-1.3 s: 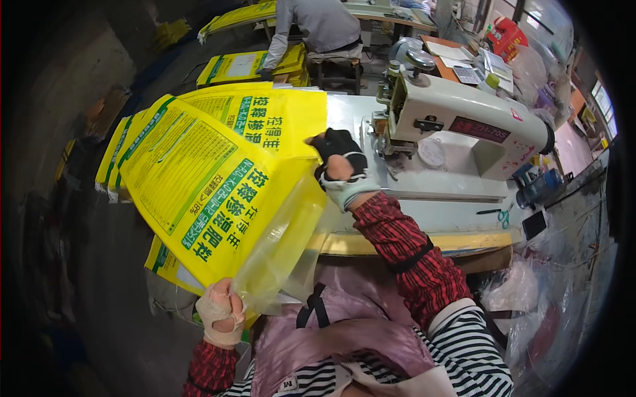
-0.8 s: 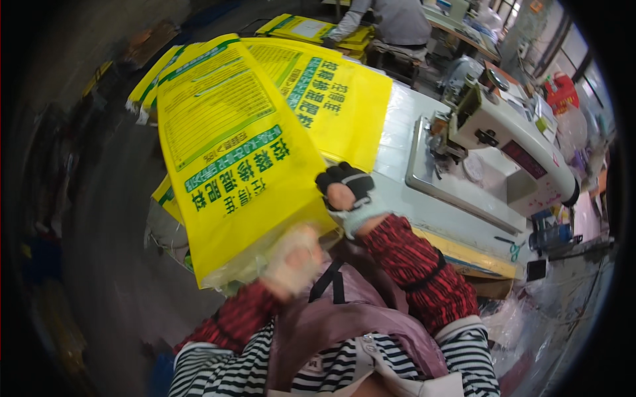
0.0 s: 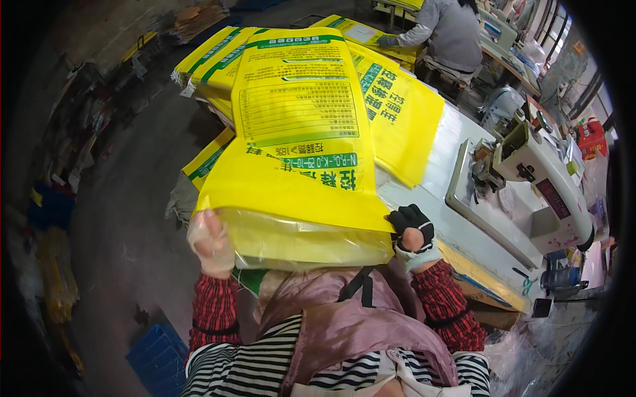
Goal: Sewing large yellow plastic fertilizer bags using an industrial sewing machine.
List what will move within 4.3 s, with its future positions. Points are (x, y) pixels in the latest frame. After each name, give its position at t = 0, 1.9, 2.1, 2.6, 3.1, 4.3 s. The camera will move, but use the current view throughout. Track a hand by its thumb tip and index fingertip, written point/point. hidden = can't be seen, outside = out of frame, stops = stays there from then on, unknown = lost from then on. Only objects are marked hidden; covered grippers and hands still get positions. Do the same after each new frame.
yellow fertilizer bag: (298, 149) (407, 166) (415, 135) (417, 134) (419, 127) (449, 125)
left hand: (208, 212)/(214, 211) (455, 171)/(450, 179) (455, 157)/(449, 158) (386, 212)/(376, 205) (427, 237)/(428, 227) (452, 217)/(450, 211)
right hand: (395, 228)/(390, 219) (427, 319)/(430, 306) (440, 262)/(449, 244) (444, 211)/(452, 197) (432, 222)/(434, 215) (457, 203)/(447, 213)

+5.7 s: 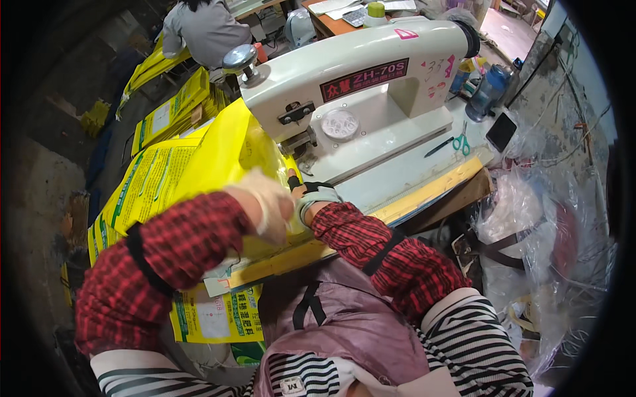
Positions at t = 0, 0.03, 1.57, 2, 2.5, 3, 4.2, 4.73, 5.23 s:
yellow fertilizer bag: (214, 169) (214, 164) (200, 179) (194, 219) (199, 222) (192, 221) (201, 227) (181, 187) (192, 227)
left hand: (283, 244)/(275, 229) (279, 240)/(272, 225) (277, 246)/(270, 241) (276, 229)/(282, 231) (286, 257)/(277, 257) (291, 244)/(282, 233) (329, 293)/(322, 289) (290, 201)/(281, 198) (329, 249)/(331, 240)
right hand: (291, 173)/(302, 195) (292, 174)/(303, 196) (305, 204)/(311, 205) (302, 213)/(310, 202) (316, 261)/(309, 264) (324, 269)/(317, 261) (315, 239)/(318, 232) (307, 205)/(300, 204) (262, 186)/(261, 176)

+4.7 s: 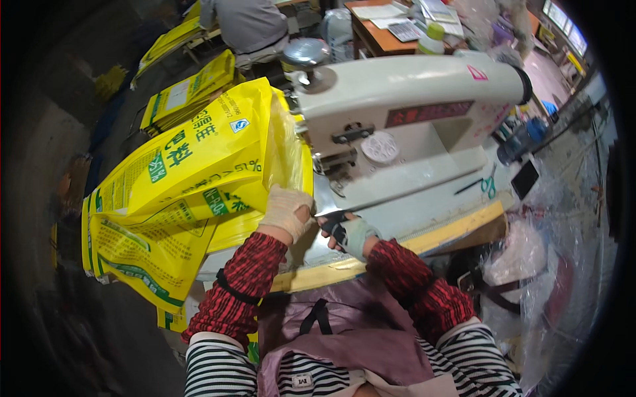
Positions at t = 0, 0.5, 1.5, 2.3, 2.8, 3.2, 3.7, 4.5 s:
yellow fertilizer bag: (194, 184) (202, 229) (148, 231) (177, 284) (205, 260) (222, 263) (211, 280) (197, 257)
left hand: (313, 219)/(303, 213) (345, 274)/(348, 264) (138, 279)/(132, 276) (176, 334)/(173, 333) (222, 202)/(213, 201) (237, 202)/(209, 192) (206, 352)/(188, 342) (245, 331)/(253, 326)
right hand: (330, 225)/(322, 222) (289, 200)/(289, 188) (290, 296)/(291, 283) (284, 273)/(287, 257) (330, 248)/(330, 237) (332, 242)/(317, 235) (317, 308)/(311, 294) (323, 235)/(329, 222)

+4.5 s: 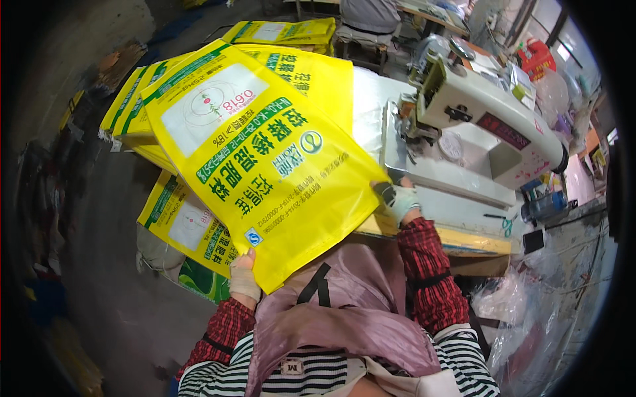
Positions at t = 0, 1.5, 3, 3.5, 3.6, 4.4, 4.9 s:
yellow fertilizer bag: (248, 154) (254, 148) (193, 235) (196, 213) stops
yellow fertilizer bag: (273, 67) (273, 67) (273, 67) (240, 94) (240, 94) (242, 109) (227, 113)
left hand: (249, 250)/(258, 249) (247, 260)/(259, 253) (195, 264)/(194, 260) (346, 126)/(336, 107) (344, 129)/(333, 106) (263, 213)/(279, 185) (330, 165)/(323, 160)
right hand: (374, 191)/(380, 185) (368, 211)/(380, 193) (312, 169)/(312, 158) (299, 208)/(303, 199) (341, 164)/(348, 152) (321, 199)/(330, 193) (356, 186)/(355, 181)

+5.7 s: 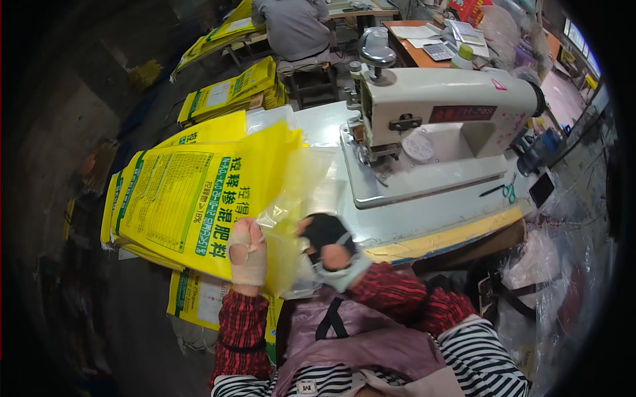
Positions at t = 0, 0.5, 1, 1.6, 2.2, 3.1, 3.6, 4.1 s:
yellow fertilizer bag: (209, 203) (221, 223) (215, 235) (205, 260) (201, 264) (242, 205) (287, 205) (286, 173)
left hand: (254, 223)/(256, 226) (216, 298)/(218, 295) (218, 311)/(219, 309) (215, 348)/(215, 349) (222, 341)/(208, 330) (278, 129)/(277, 129) (352, 154)/(354, 160) (308, 235)/(296, 231)
right hand: (304, 242)/(299, 233) (335, 196)/(341, 186) (299, 242)/(290, 236) (283, 233)/(279, 228) (307, 278)/(298, 274) (366, 293)/(358, 281) (407, 284)/(402, 264) (370, 218)/(370, 220)

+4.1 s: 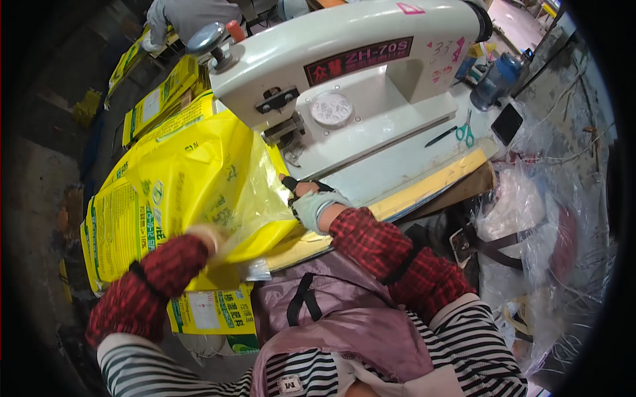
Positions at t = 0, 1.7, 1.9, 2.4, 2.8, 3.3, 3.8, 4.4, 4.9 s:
yellow fertilizer bag: (199, 184) (181, 199) (179, 168) (176, 189) (183, 216) (189, 216) (190, 195) (181, 222) (178, 220)
left hand: (237, 238)/(229, 235) (295, 281)/(292, 275) (242, 225)/(234, 220) (287, 271)/(274, 257) (305, 314)/(305, 297) (313, 297)/(310, 286) (262, 282)/(252, 271) (258, 220)/(259, 207) (271, 272)/(256, 264)
right hand: (292, 203)/(298, 202) (280, 214)/(288, 209) (280, 176)/(291, 199) (278, 211)/(286, 208) (289, 216)/(293, 191) (292, 230)/(297, 227) (286, 210)/(294, 186) (296, 276)/(293, 256) (285, 238)/(298, 231)

